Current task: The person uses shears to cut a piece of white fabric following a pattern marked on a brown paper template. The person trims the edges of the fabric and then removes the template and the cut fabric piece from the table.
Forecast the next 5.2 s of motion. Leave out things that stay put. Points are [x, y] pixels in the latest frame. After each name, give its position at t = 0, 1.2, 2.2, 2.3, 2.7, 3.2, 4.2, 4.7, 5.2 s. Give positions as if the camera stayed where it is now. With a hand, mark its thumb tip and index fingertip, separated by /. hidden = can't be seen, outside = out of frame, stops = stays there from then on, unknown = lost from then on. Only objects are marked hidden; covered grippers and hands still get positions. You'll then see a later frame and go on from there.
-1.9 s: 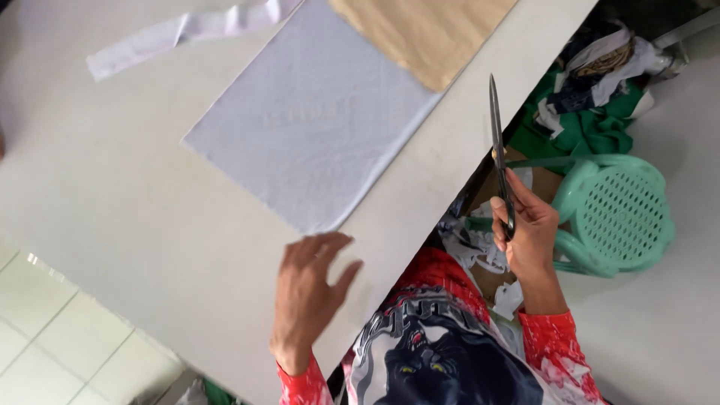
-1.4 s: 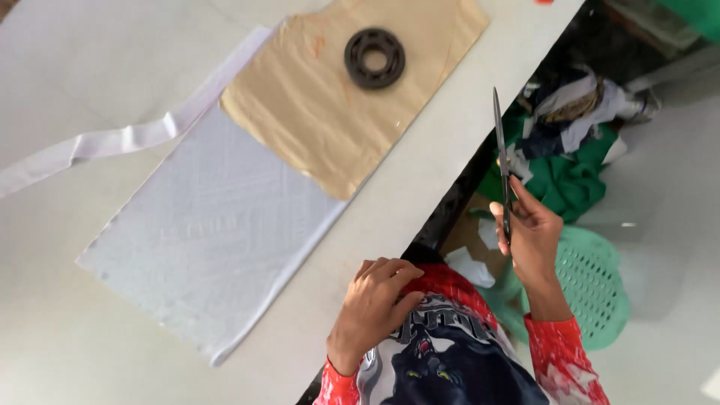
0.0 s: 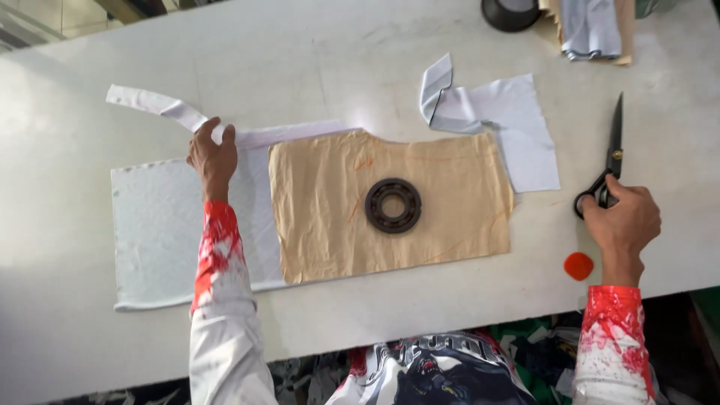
brown paper template: [388, 206] [388, 206] [388, 206] [388, 206] [388, 206] [388, 206] [420, 190] [509, 72] [507, 93]
black ring bearing weight: [393, 206] [393, 206] [393, 204] [399, 187] [444, 93] [442, 54] stops
long white fabric strip: [214, 129] [320, 112] hidden hidden hidden hidden hidden hidden hidden
wide white fabric offcut: [501, 118] [359, 101] hidden hidden hidden hidden hidden hidden hidden
left hand: [234, 129]/[223, 122] [298, 168]/[283, 127] [253, 281]/[259, 272] [253, 280]/[259, 273] [253, 281]/[259, 273] [251, 280]/[257, 273] [251, 281]/[256, 273] [250, 280]/[253, 278] [250, 284]/[253, 280]
right hand: [588, 199]/[610, 179] [299, 182]/[290, 173] [378, 228]/[393, 177] [382, 215]/[401, 166] [429, 110]/[443, 66] [449, 88]/[465, 71] [505, 124]/[499, 112] outside unknown

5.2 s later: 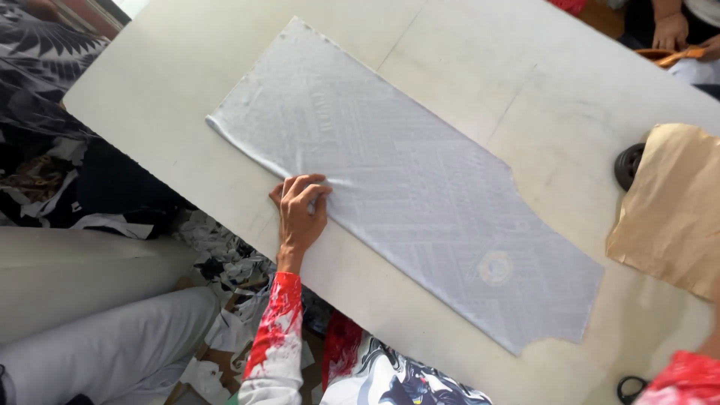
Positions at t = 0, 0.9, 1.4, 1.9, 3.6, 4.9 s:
large white fabric panel: [399, 191] [427, 206] [418, 272] [425, 237] [399, 363] outside
brown paper template: [628, 234] [597, 250] stops
left hand: [322, 196]/[328, 195] [250, 157]/[250, 140] [237, 225]/[244, 224] [295, 131]/[304, 117] unknown

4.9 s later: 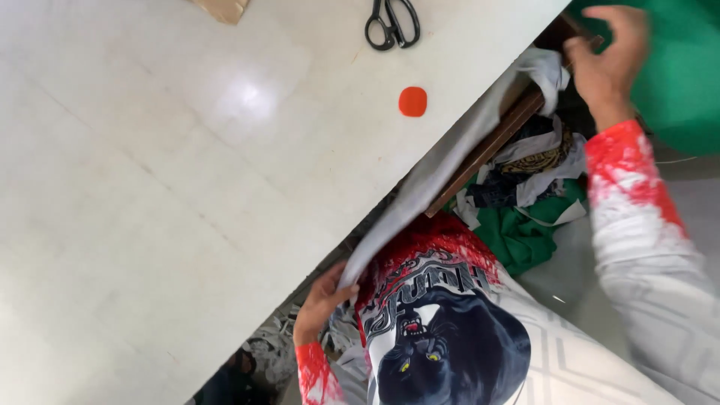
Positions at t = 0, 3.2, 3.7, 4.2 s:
large white fabric panel: [444, 163] [373, 175] [373, 175] hidden
wooden table drawer: [506, 133] [469, 109] stops
navy and white patterned fabric: [520, 163] [571, 135] [574, 196] outside
right hand: [571, 34]/[588, 13] [581, 170]/[590, 172] unknown

